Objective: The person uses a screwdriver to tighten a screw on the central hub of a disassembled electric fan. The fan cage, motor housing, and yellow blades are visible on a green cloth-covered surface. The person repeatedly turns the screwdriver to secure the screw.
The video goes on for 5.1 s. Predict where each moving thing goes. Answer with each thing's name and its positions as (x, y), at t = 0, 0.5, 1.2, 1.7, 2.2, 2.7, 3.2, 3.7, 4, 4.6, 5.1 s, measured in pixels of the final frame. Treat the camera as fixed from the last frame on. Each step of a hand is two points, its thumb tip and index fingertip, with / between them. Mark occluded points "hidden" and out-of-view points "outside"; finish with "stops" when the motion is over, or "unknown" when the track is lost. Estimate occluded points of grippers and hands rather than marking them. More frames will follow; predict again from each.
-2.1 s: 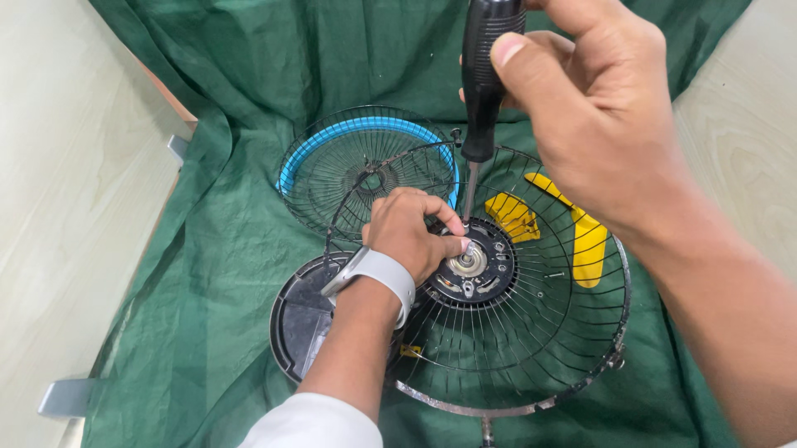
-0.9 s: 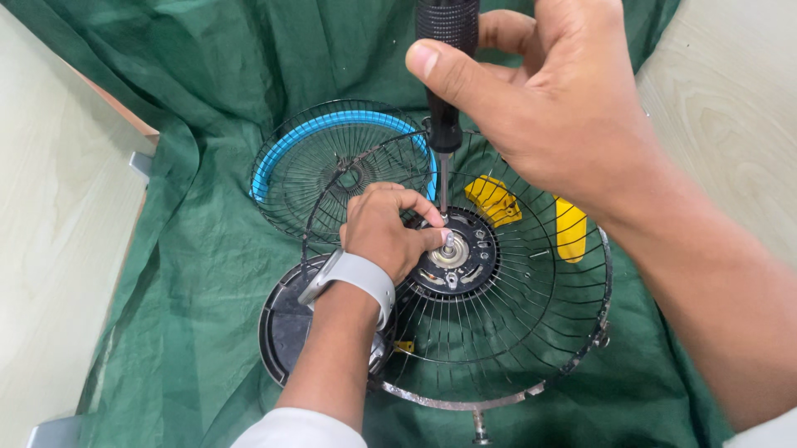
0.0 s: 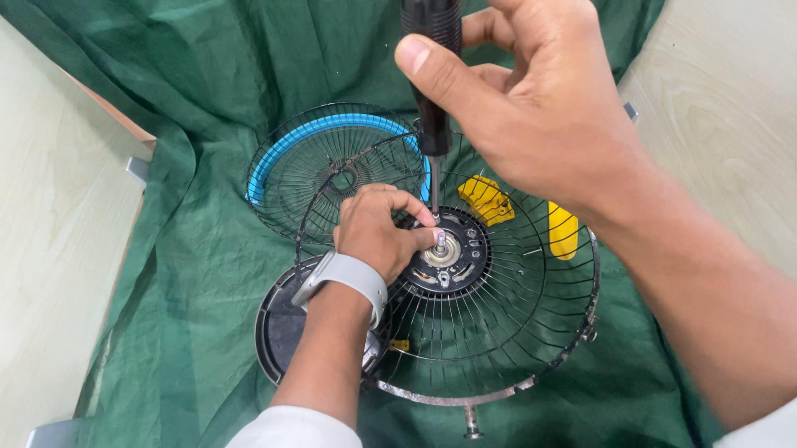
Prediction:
black-handled screwdriver: (432, 100) (429, 93) (421, 83) (410, 89) (416, 96) (411, 100) (416, 92) (399, 100) (405, 92) (414, 96) (405, 102)
left hand: (434, 242)/(427, 222) (435, 243)/(425, 217) (438, 220)/(421, 207) stops
right hand: (419, 61)/(423, 24) (425, 39)/outside (410, 35)/outside (396, 37)/outside (406, 45)/outside (381, 53)/outside (400, 27)/(405, 6) (386, 44)/(374, 11) (392, 46)/(388, 11) (383, 49)/outside (362, 62)/(380, 7)

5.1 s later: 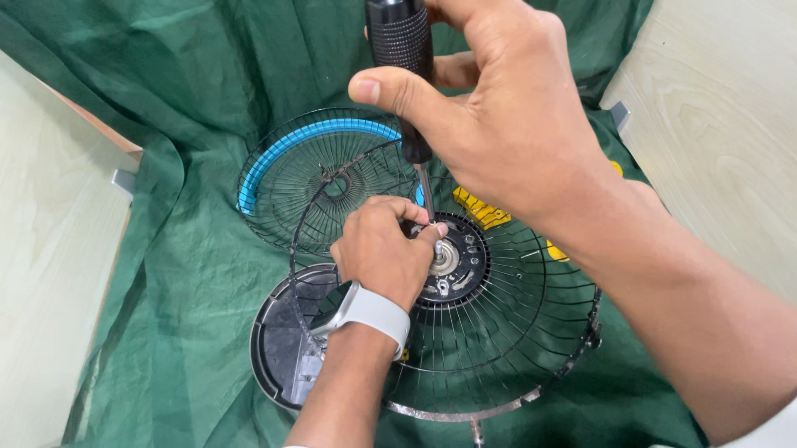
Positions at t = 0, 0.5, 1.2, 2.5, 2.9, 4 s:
right hand: (366, 78)/(382, 17) (414, 80)/(385, 32) (400, 93)/(420, 52) (390, 80)/(404, 32) (402, 81)/(376, 67) (419, 91)/(395, 52)

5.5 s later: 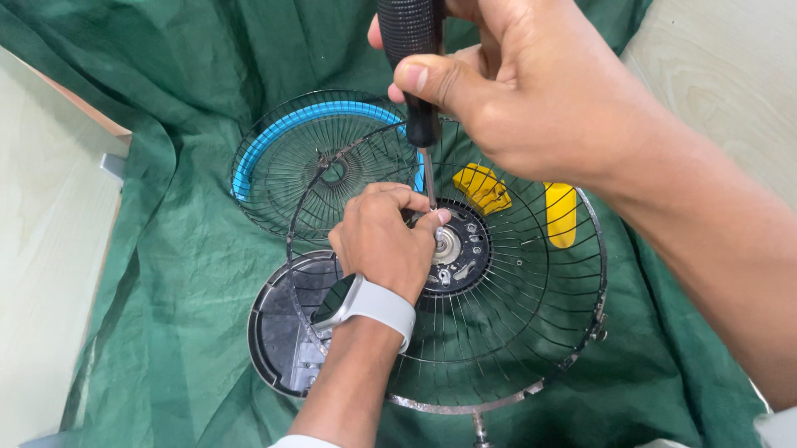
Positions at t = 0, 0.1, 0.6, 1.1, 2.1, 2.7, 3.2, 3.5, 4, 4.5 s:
black-handled screwdriver: (420, 100) (422, 101) (428, 100) (424, 100) (419, 92) (433, 90) (415, 86) stops
right hand: (409, 76)/(396, 32) (410, 68)/(397, 27) (419, 75)/(405, 37) (411, 62)/(397, 25) (402, 52)/(418, 66) (415, 42)/(439, 35) (429, 26)/(407, 45) (401, 35)/(396, 52) (411, 57)/(406, 46) (413, 30)/(405, 58)

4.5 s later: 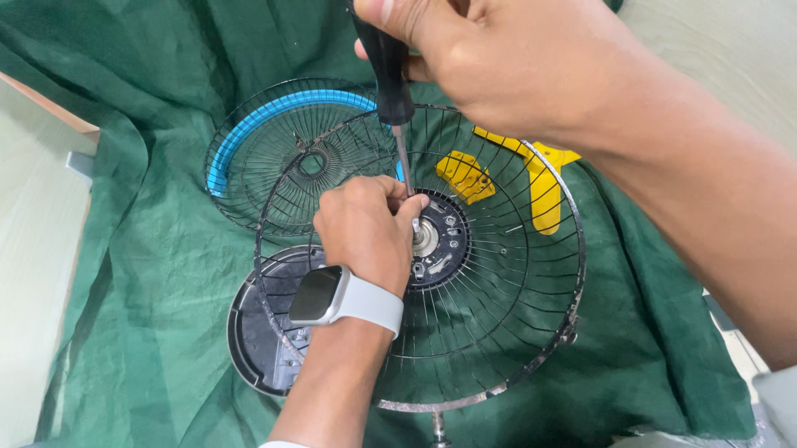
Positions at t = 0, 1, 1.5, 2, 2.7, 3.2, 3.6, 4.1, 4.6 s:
black-handled screwdriver: (390, 72) (383, 75) (389, 67) (389, 66) (389, 65) (386, 73) (385, 74) (371, 78) (382, 77)
left hand: (422, 200)/(402, 195) (426, 199)/(404, 198) (425, 197)/(406, 193) (425, 200)/(406, 195) (426, 200)/(408, 199) (438, 211)/(409, 187) (433, 207)/(407, 180) stops
right hand: (384, 2)/(379, 35) (357, 8)/(365, 32) outside/(374, 7) unknown

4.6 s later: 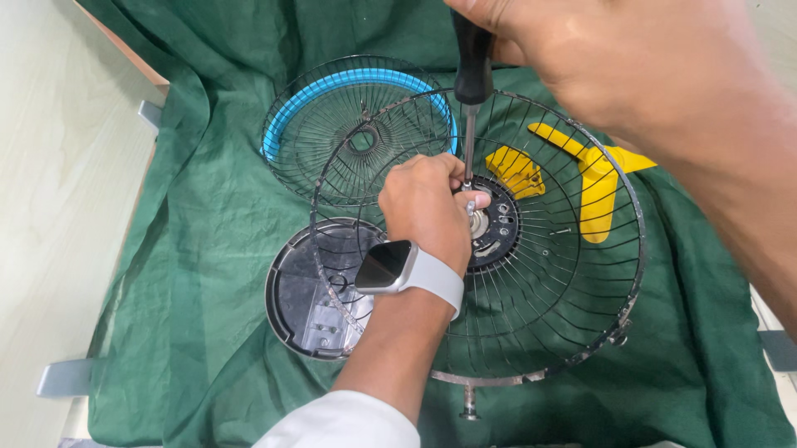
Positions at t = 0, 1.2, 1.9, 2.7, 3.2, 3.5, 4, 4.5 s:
black-handled screwdriver: (474, 55) (486, 49) (499, 44) (490, 53) (492, 51) (493, 54) (481, 58) hidden
right hand: (486, 36)/(469, 0) (475, 9)/outside outside/(515, 8) (491, 0)/outside outside/(489, 3) (452, 14)/(512, 5) outside/(482, 5) unknown

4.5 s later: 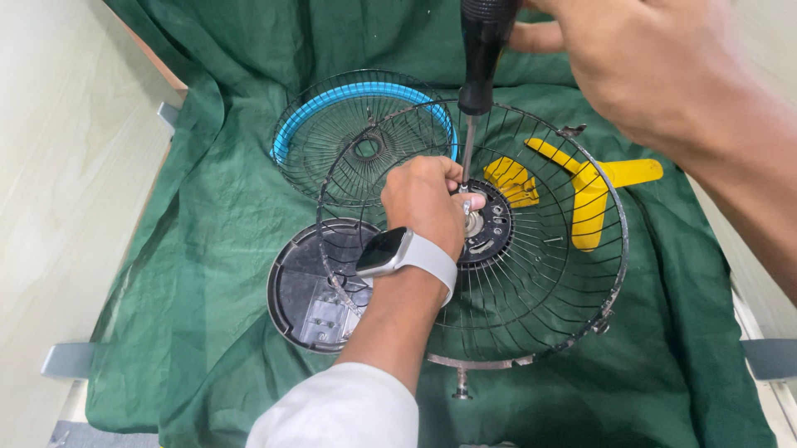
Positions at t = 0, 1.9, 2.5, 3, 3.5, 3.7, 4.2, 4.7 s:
black-handled screwdriver: hidden (480, 69) (466, 69) (463, 73) (609, 32) (669, 57) (688, 145) (617, 146)
left hand: (477, 203)/(457, 176) (481, 202)/(460, 177) (479, 200)/(459, 176) (481, 203)/(459, 177) (446, 183)/(449, 157) (458, 150)/(458, 125) (649, 138)/(642, 126) (570, 77)/(598, 76)

